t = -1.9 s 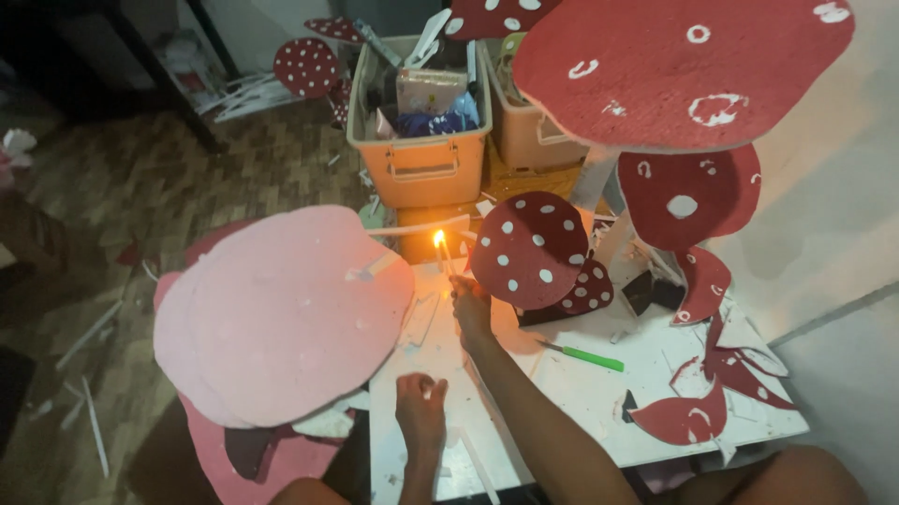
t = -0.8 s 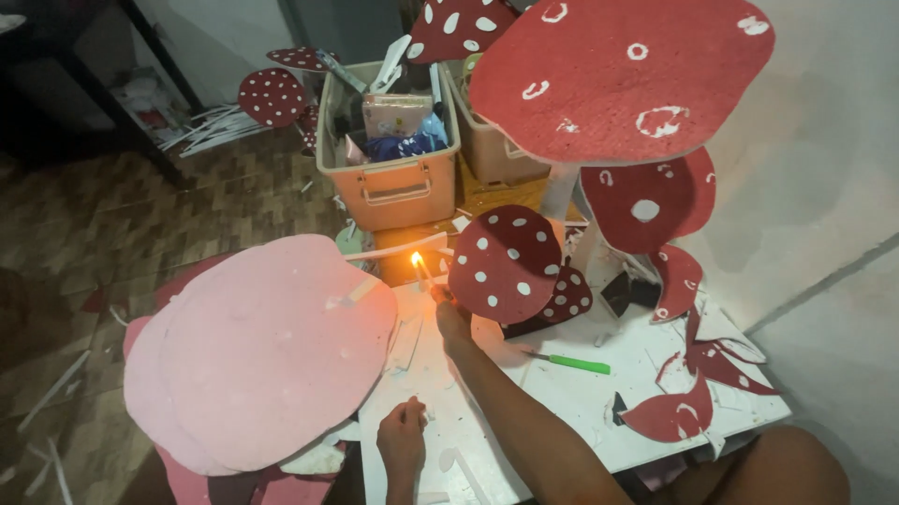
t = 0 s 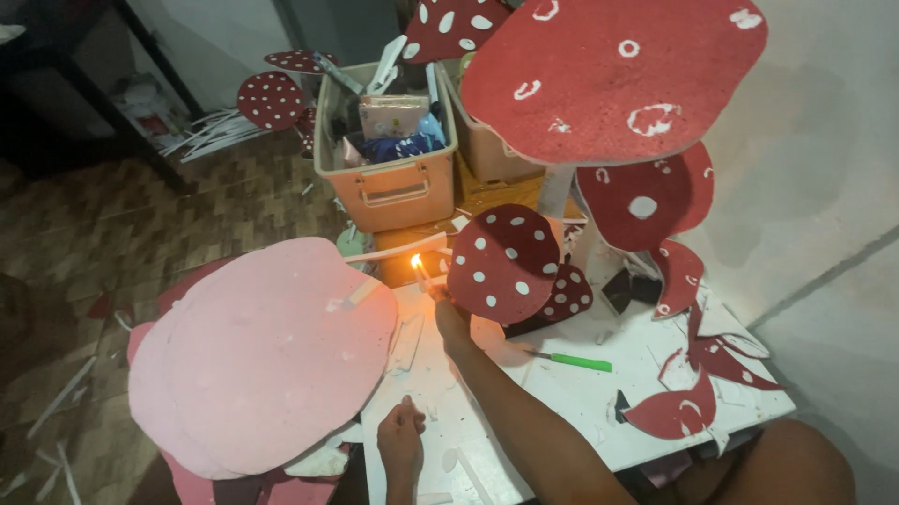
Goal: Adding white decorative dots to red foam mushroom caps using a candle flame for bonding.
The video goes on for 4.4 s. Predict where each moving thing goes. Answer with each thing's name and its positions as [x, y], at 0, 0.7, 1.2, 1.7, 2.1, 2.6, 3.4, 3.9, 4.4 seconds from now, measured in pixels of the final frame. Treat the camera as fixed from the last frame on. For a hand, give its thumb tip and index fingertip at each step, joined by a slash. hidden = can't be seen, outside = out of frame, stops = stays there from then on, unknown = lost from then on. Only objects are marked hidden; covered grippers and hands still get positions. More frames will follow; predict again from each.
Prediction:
short translucent glue stick: [426, 278] [433, 332] [618, 395] [628, 410] [600, 407] [558, 422] [561, 414] [604, 398] hidden
white foam dot: hidden hidden hidden hidden hidden [469, 401] [519, 398] [529, 376] [581, 357]
left hand: [405, 401]/[422, 421] [410, 404]/[423, 423] [443, 392]/[442, 392] [389, 387]/[376, 371] [453, 405]/[444, 391] [474, 408]/[464, 398] [524, 412]/[517, 406] [527, 391]/[527, 386] [586, 374]/[588, 368]
right hand: [436, 290]/[436, 287] [447, 349]/[448, 340] [616, 414]/[624, 416] [620, 428]/[626, 439] [600, 423]/[603, 426] [578, 438]/[567, 422] [564, 415]/[570, 415] [614, 403]/[612, 399] [636, 375]/[623, 355]

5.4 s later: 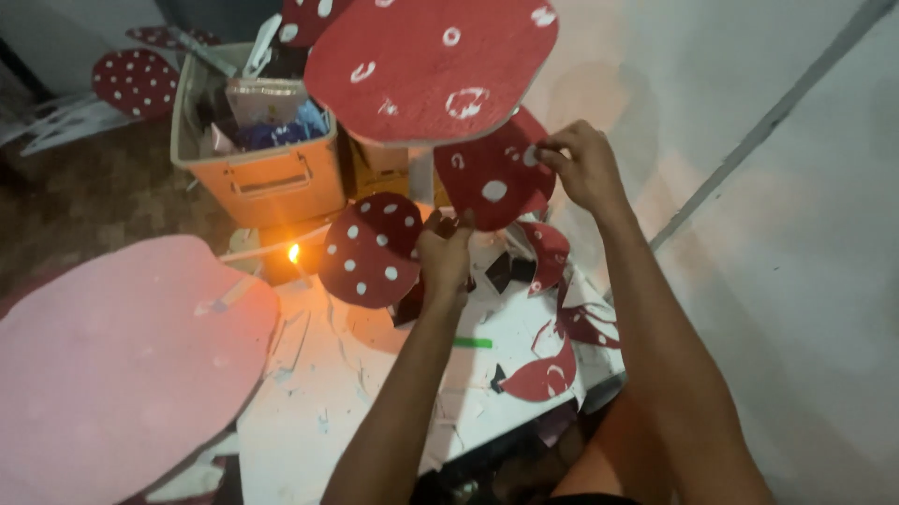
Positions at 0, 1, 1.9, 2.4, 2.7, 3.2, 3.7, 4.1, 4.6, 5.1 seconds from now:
long translucent glue stick: [392, 399] [392, 399] [392, 399] [392, 399] [392, 399] [392, 399] [394, 394] [367, 399] [287, 291] [290, 293]
white foam dot: [531, 156] [512, 160] stops
white foam dot: hidden hidden hidden hidden hidden hidden [314, 444] [306, 429] stops
green-handled craft knife: [466, 342] [466, 342] [466, 342] [466, 342] [439, 352] [455, 356] stops
left hand: [473, 211]/[435, 216] [472, 208]/[465, 202] [470, 209]/[462, 206] [471, 370]/[472, 385] [324, 409]/[332, 425] [330, 462]/[321, 453] [314, 433]/[305, 435] [297, 429]/[298, 423] stops
right hand: [539, 154]/[541, 150] [526, 147]/[521, 153] [541, 137]/[542, 136] [510, 340]/[516, 336] [445, 367]/[441, 352] [399, 393]/[399, 390] [387, 389]/[407, 414] [373, 418]/[381, 432] [299, 309]/[297, 312] [303, 308]/[300, 322]

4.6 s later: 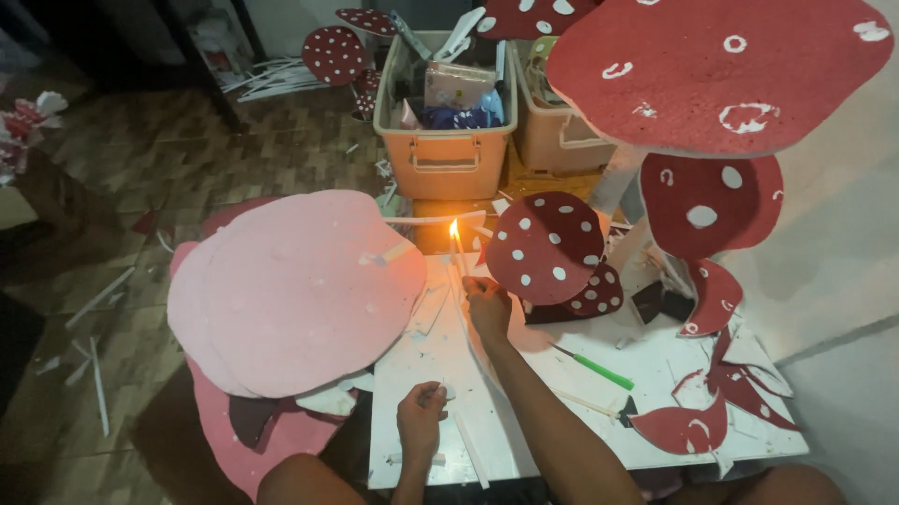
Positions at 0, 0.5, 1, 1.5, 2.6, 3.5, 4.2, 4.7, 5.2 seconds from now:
long translucent glue stick: [462, 261] [465, 264] [466, 262] [489, 335] [536, 378] [555, 378] [467, 262] stops
white foam dot: [448, 393] [449, 390] [449, 390] [447, 375] [498, 360] [468, 356] [426, 380] stops
left hand: [442, 391]/[441, 388] [442, 391]/[442, 386] [442, 389]/[443, 387] [435, 374]/[438, 371] [494, 366]/[487, 358] [459, 360]/[457, 352] [417, 382]/[418, 377] [422, 377]/[424, 372] [423, 375]/[424, 371]
right hand: [470, 281]/[465, 283] [473, 282]/[466, 294] [475, 280]/[470, 287] [510, 369]/[503, 353] [560, 396]/[560, 396] [559, 390]/[560, 378] [477, 275]/[472, 279] [480, 274]/[473, 279] [484, 272]/[474, 280]

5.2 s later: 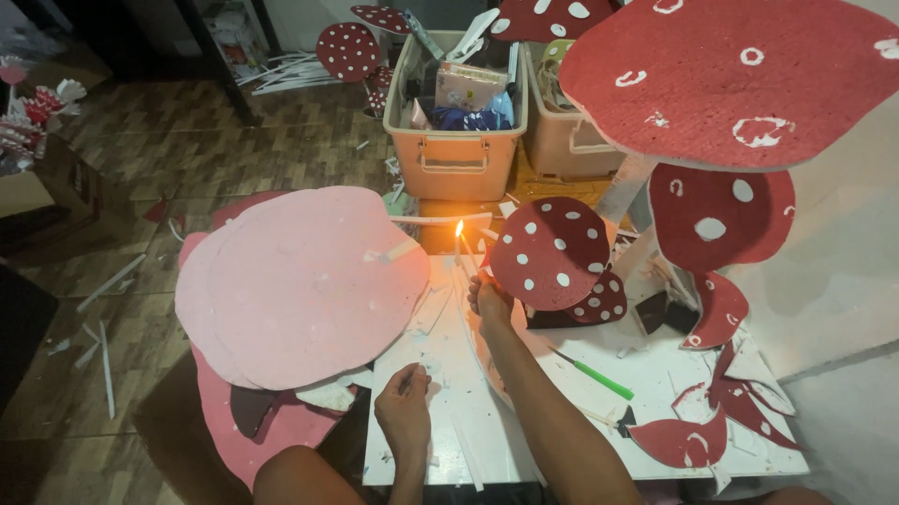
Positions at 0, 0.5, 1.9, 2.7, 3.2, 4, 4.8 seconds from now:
long translucent glue stick: [471, 257] [467, 290] [519, 379] [537, 386] [532, 367] hidden hidden
white foam dot: [430, 373] [429, 380] [473, 362] [455, 346] [485, 352] [574, 386] [677, 195]
left hand: [420, 372]/[422, 369] [418, 368]/[419, 362] [468, 370]/[465, 364] [442, 352]/[445, 350] [472, 361]/[474, 358] [567, 389]/[571, 390] [699, 221]/[652, 206]
right hand: [485, 272]/[475, 280] [479, 297]/[470, 305] [550, 394]/[530, 382] [567, 387]/[561, 395] [540, 368]/[543, 367] [618, 407]/[610, 391] [747, 197]/[738, 159]

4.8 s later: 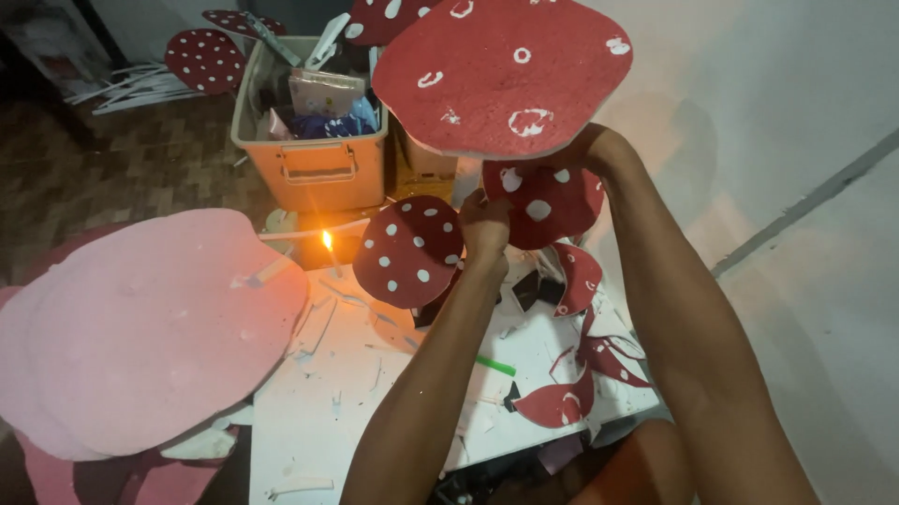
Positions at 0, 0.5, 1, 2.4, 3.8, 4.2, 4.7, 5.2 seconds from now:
long translucent glue stick: hidden hidden hidden hidden [409, 314] [328, 255] stops
left hand: [514, 200]/[485, 191] [520, 161]/[498, 180] [513, 161]/[499, 173] [512, 157]/[494, 167] [352, 382]/[351, 377] [366, 377]/[358, 373] [359, 384]/[360, 378] [358, 383]/[361, 379]
right hand: [549, 176]/[541, 144] [525, 141]/[536, 126] [570, 225]/[577, 234] [561, 229]/[555, 229] [394, 346]/[394, 338] [336, 274]/[332, 264] [332, 258]/[328, 261] [326, 261]/[329, 258]

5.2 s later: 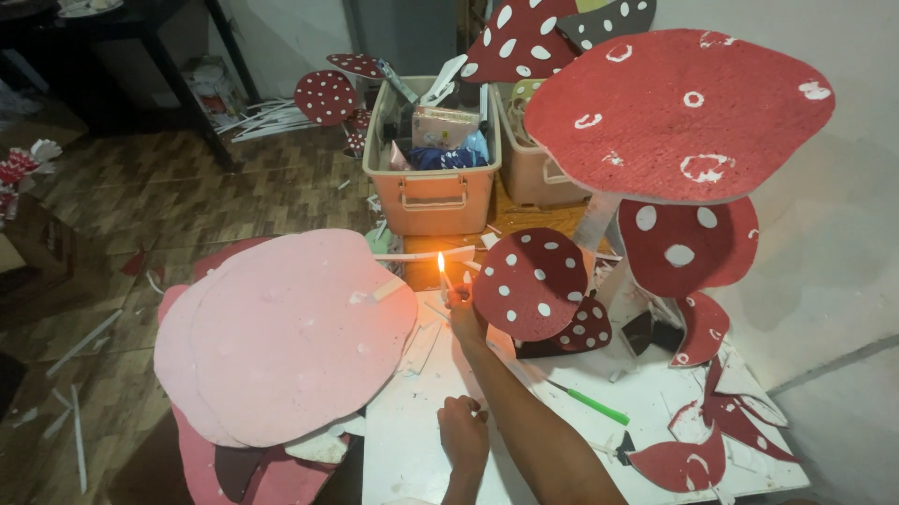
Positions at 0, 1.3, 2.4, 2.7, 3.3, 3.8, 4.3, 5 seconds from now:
long translucent glue stick: [449, 285] [457, 332] [572, 396] [575, 397] [579, 400] [576, 399] [590, 400] [545, 393]
left hand: [477, 419]/[479, 415] [479, 413]/[478, 406] [447, 407]/[445, 388] [428, 399]/[428, 383] [426, 371]/[429, 364] [457, 386]/[448, 379] [429, 352]/[430, 352] [481, 388]/[473, 375]
right hand: [454, 292]/[455, 289] [470, 340]/[463, 345] [589, 401]/[579, 398] [594, 404]/[583, 400] [607, 412]/[595, 404] [595, 414]/[583, 407] [612, 420]/[599, 412] [556, 409]/[548, 405]

